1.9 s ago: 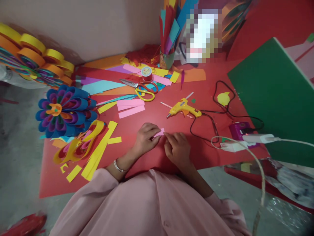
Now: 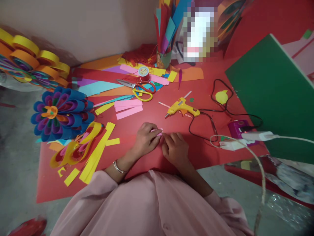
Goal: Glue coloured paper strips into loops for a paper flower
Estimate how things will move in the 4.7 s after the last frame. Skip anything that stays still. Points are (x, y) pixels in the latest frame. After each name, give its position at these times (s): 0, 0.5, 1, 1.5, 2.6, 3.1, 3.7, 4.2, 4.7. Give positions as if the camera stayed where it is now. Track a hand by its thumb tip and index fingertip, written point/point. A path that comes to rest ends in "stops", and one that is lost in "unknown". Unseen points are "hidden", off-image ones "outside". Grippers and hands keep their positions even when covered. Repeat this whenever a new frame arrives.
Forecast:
right hand: (166, 141)/(162, 135) (166, 142)/(162, 135) (166, 143)/(161, 135) (164, 135)/(166, 136) (163, 133)/(164, 134) (162, 133)/(164, 136) (167, 131)/(166, 136) (167, 138)/(162, 135) (168, 137)/(163, 135)

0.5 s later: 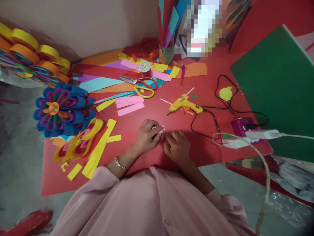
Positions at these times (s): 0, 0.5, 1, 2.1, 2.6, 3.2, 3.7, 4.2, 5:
right hand: (168, 139)/(163, 132) (168, 140)/(163, 133) (166, 132)/(167, 134) (164, 130)/(165, 132) (163, 130)/(166, 133) (168, 128)/(168, 133) (169, 135)/(163, 132) stops

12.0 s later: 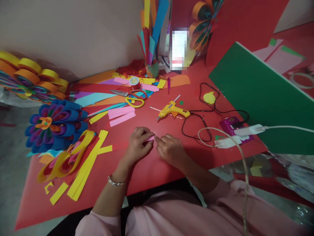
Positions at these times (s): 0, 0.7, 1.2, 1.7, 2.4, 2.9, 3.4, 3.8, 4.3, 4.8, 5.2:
left hand: (151, 140)/(156, 135) (151, 140)/(155, 135) (151, 139)/(155, 134) (151, 139)/(155, 134) (151, 140)/(155, 134) (151, 140)/(155, 135) (149, 140)/(152, 135) (147, 139)/(149, 135) stops

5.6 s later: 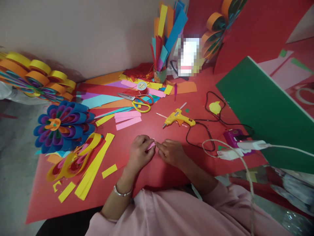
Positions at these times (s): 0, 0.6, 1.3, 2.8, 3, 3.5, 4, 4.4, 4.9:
yellow paper strip: (109, 171) (109, 171) (109, 171) (109, 171) (109, 171) (109, 171) (109, 171) (109, 171) (110, 163)
left hand: (153, 145)/(155, 141) (154, 145)/(155, 141) (153, 145)/(155, 141) (153, 146)/(155, 140) (154, 147)/(154, 137) (155, 147)/(152, 138) (129, 129)/(130, 131) (140, 138)/(141, 138) (114, 161)/(112, 159)
right hand: (159, 148)/(154, 142) (159, 148)/(154, 142) (160, 147)/(155, 143) (161, 145)/(154, 141) (160, 142)/(155, 137) (160, 140)/(160, 144) (159, 142)/(157, 143) (159, 143)/(155, 138) (153, 147)/(150, 136)

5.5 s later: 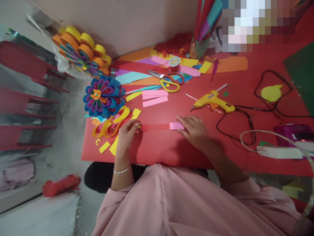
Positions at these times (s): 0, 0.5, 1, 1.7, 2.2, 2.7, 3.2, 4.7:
pink paper strip: (176, 126) (177, 126) (182, 125) (184, 123) stops
red paper strip: (155, 127) (166, 123) (178, 120) (180, 122) stops
yellow hot glue gun: (213, 100) (213, 100) (213, 100) (211, 100) (214, 102) (223, 97) (215, 104) (203, 108)
left hand: (140, 123)/(138, 120) (164, 129)/(154, 111) (176, 126)/(179, 111) (179, 126)/(180, 119) (178, 126)/(181, 122) stops
right hand: (177, 128)/(176, 117) (176, 129)/(176, 117) (177, 129)/(176, 118) (208, 106)/(221, 96) (212, 107)/(222, 97) (217, 105)/(230, 95) (211, 111)/(217, 104) (207, 114)/(208, 105)

